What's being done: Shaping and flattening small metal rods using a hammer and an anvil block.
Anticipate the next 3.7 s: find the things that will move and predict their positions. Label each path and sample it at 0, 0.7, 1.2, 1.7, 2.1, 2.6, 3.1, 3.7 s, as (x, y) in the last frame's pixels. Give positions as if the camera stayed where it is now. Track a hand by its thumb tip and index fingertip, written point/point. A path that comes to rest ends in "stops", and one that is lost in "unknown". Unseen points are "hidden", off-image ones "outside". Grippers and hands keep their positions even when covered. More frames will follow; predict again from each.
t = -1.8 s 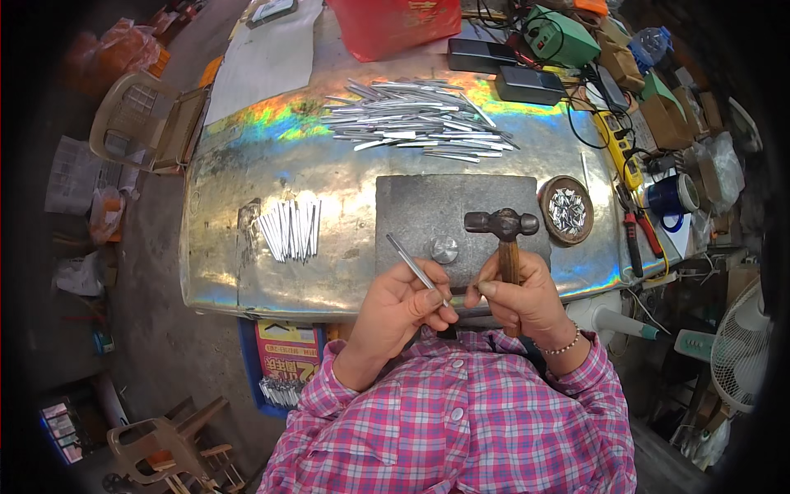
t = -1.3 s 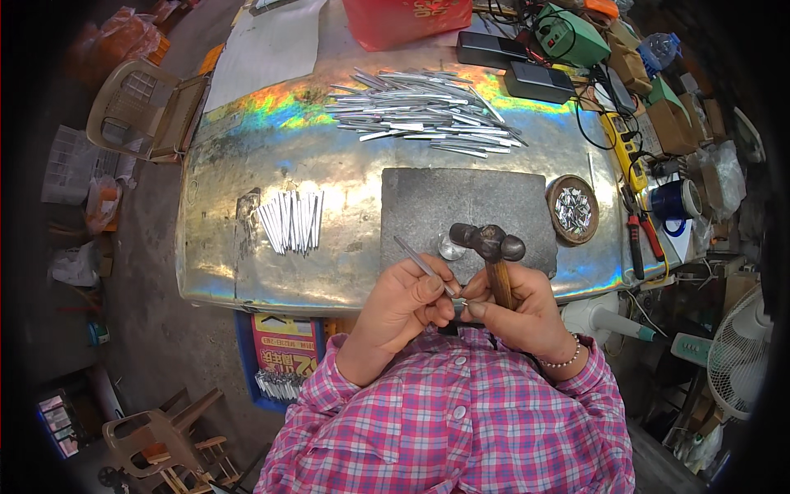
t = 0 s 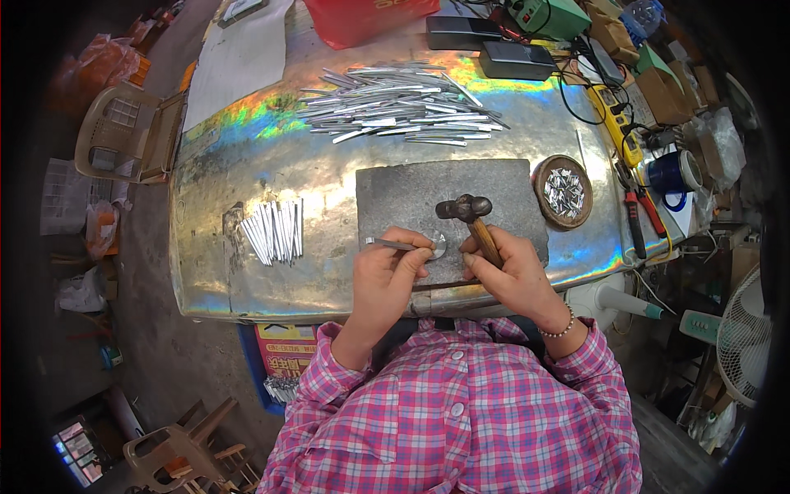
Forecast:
ball-peen hammer with wooden handle: (478, 227) (474, 228) (483, 247) (573, 311) (509, 233) (498, 225) (495, 230) (488, 233)
flat silver metal rod: (401, 246) (407, 246) (399, 242) (390, 236) (383, 232) (323, 241) (246, 236) hidden
left hand: (423, 250)/(426, 245) (423, 247)/(426, 248) (431, 259)/(442, 250) (445, 260)/(453, 250) (404, 237)/(414, 241) (352, 255)/(359, 250) (263, 248)/(253, 240) (349, 149)/(340, 141)
right hand: (470, 258)/(466, 252) (469, 259)/(468, 253) (486, 280)/(486, 244) (561, 343)/(548, 293) (506, 264)/(506, 236) (491, 254)/(489, 237) (488, 256)/(488, 239) (482, 259)/(484, 240)

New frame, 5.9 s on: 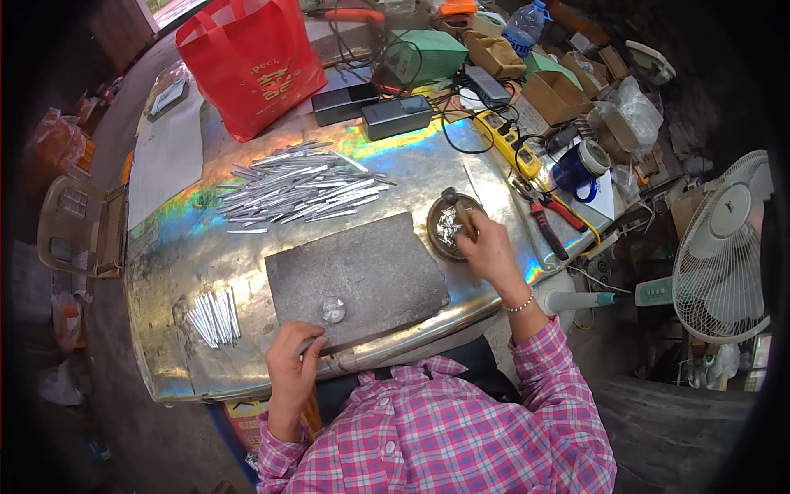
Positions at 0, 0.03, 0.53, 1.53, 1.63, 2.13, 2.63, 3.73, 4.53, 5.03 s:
ball-peen hammer with wooden handle: (462, 215) (459, 217) (388, 291) (382, 314) (382, 315) (338, 343) (473, 156) (495, 122) (496, 160) (491, 192)
flat silver metal rod: (305, 346) (304, 343) (300, 344) (322, 335) (322, 335) (304, 339) (317, 342) (323, 338) (311, 335) (291, 327)
thin metal strip tool: (472, 180) (472, 180) (472, 180) (472, 180) (472, 180) (472, 180) (476, 183) (490, 162) (471, 186) (471, 186)
left hand: (322, 337)/(318, 332) (320, 337)/(317, 333) (320, 346)/(329, 339) (324, 338)/(340, 333) (323, 338)/(339, 333) (318, 345)/(326, 332) (319, 345)/(328, 343) (325, 338)/(334, 337) (315, 338)/(324, 335) (298, 329)/(304, 326)
right hand: (460, 235)/(469, 229) (456, 238)/(464, 231) (378, 323)/(379, 318) (361, 345)/(361, 336) (360, 345)/(361, 333) (348, 358)/(348, 337) (470, 174)/(481, 167) (494, 145)/(498, 144) (494, 182)/(498, 181) (482, 216)/(481, 210)

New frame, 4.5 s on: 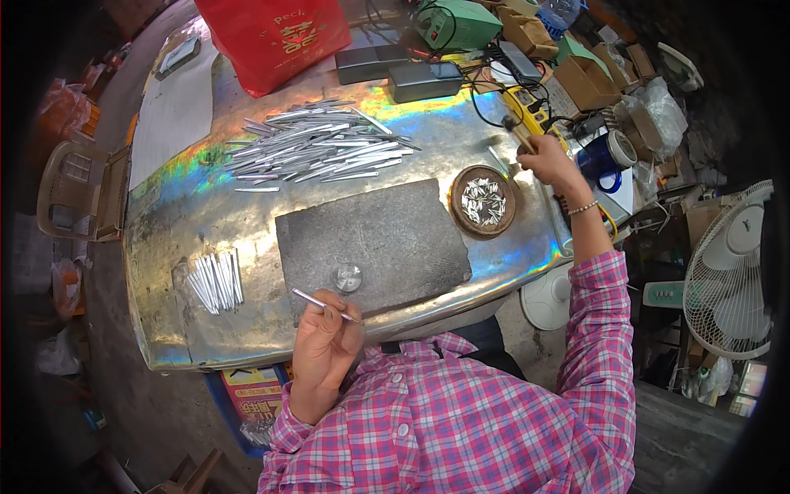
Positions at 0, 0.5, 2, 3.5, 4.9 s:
ball-peen hammer with wooden handle: (522, 138) (519, 169) (407, 233) (417, 267) (387, 265)
flat silver metal rod: (322, 305) (300, 295) (320, 284) (307, 272) (207, 288)
left hand: (327, 309)/(335, 305) (309, 298)/(315, 294) (342, 284)/(344, 282) (327, 275)/(338, 279) (213, 295)/(203, 289)
right hand: (519, 160)/(522, 160) (509, 193)/(507, 187) (409, 262)/(404, 253) (438, 293)/(429, 253) (522, 182)/(523, 175)

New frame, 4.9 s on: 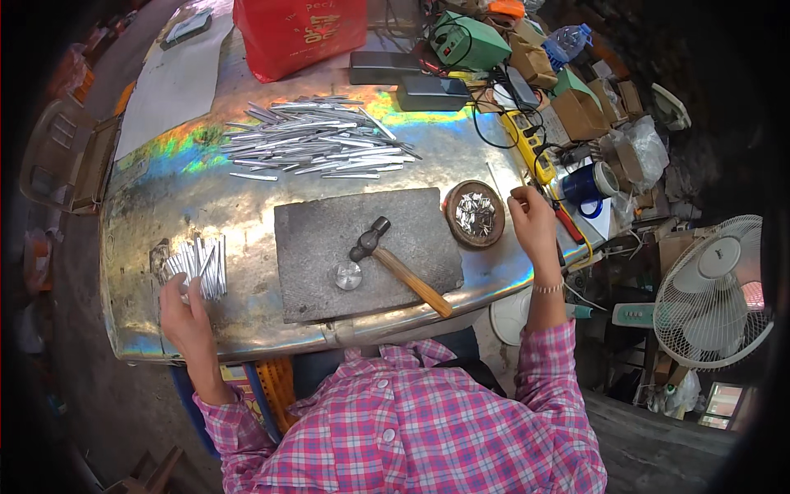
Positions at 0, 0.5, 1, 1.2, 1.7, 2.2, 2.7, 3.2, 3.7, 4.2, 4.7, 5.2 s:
thin metal strip tool: (495, 180) (499, 170) (407, 324) (388, 339) (380, 347) (381, 347) (371, 345) (370, 344) (370, 349) (368, 353) (370, 353) (369, 325)
left hand: (194, 282)/(184, 276) (197, 278)/(190, 269) (372, 345)/(374, 315) (374, 339)/(379, 303) (374, 356)/(381, 327) (378, 355)/(393, 353) (370, 350)/(388, 356) (370, 351)/(386, 356) (371, 358)/(384, 359) (373, 361)/(382, 361) (374, 361)/(377, 361) (364, 341)/(375, 318)
right hand: (511, 200)/(513, 194) (506, 180)/(515, 179) (430, 322)/(429, 308) (398, 344)/(391, 323) (399, 323)/(394, 319) (390, 333)/(395, 329) (387, 329)/(392, 326) (391, 326)/(387, 326) (387, 329)/(382, 331) (386, 336)/(384, 335) (388, 340)/(390, 338) (400, 333)/(390, 318)

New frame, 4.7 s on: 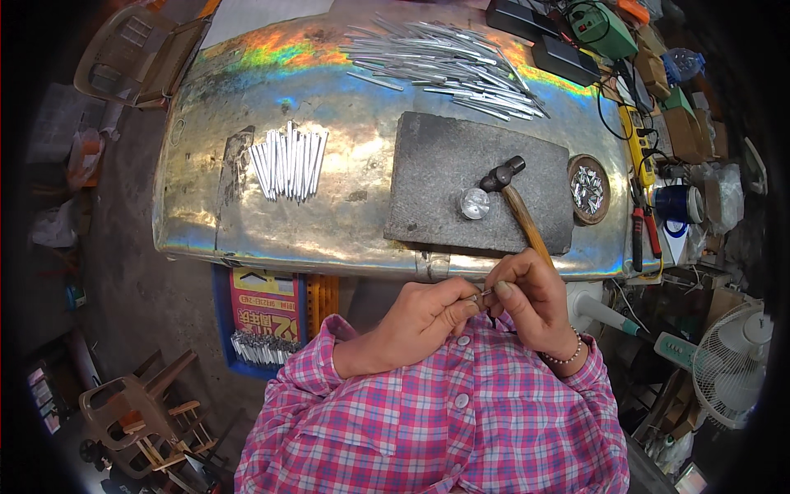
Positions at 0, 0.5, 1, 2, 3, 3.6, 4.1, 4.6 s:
ball-peen hammer with wooden handle: (517, 206) (517, 206) (517, 206) (517, 200) (613, 218) (628, 215) (590, 187) (586, 178)
flat silver metal rod: (375, 82) (375, 82) (375, 82) (375, 82) (384, 78) (408, 225) (405, 222) (410, 215)
thin metal strip tool: (479, 295) (489, 264) hidden hidden (611, 161) stops
left hand: (475, 305)/(475, 306) (471, 281)/(483, 260) (485, 269)/(473, 191) (402, 202)/(408, 181) (373, 98)/(390, 76) (410, 226)/(421, 213) (410, 223)/(418, 211) (410, 218)/(419, 209)
right hand: (500, 286)/(500, 285) (512, 282)/(512, 262) (586, 222)/(592, 215) (523, 222)/(537, 191) (630, 241)/(560, 210) (600, 217)/(588, 201) (578, 195)/(588, 192) (578, 195)/(585, 194)

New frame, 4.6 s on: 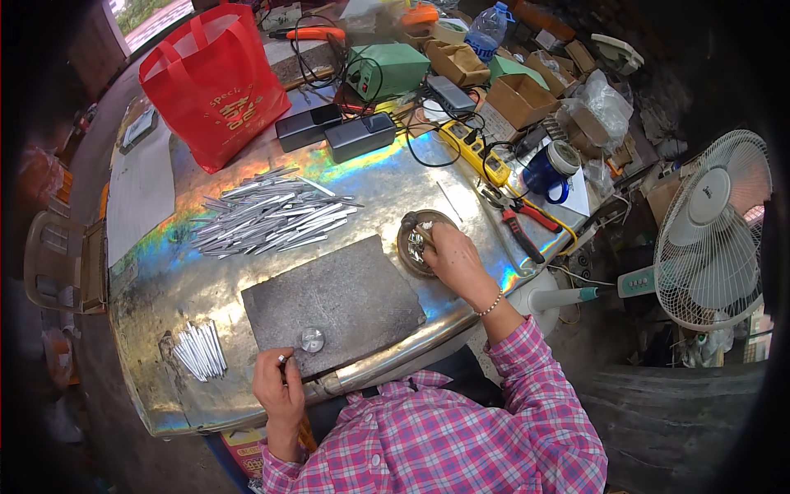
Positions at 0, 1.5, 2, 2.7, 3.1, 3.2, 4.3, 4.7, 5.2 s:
ball-peen hammer with wooden handle: (423, 233) (340, 350) (347, 361) (358, 313) (364, 310) (365, 311) (357, 315) stops
flat silver metal rod: (283, 362) (300, 369) (304, 373) (285, 368) (276, 349) (284, 347) stops
left hand: (288, 361)/(288, 353) (310, 375)/(322, 366) (309, 374)/(321, 366) (287, 366)/(300, 362) (299, 347)/(299, 342) (304, 346)/(305, 341) (311, 345)/(314, 341) stops
right hand: (432, 248)/(438, 242) (339, 374)/(344, 372) (338, 379)/(340, 367) (364, 321)/(354, 306) (362, 326)/(360, 320) (363, 328)/(360, 321) (358, 335)/(357, 319) stops

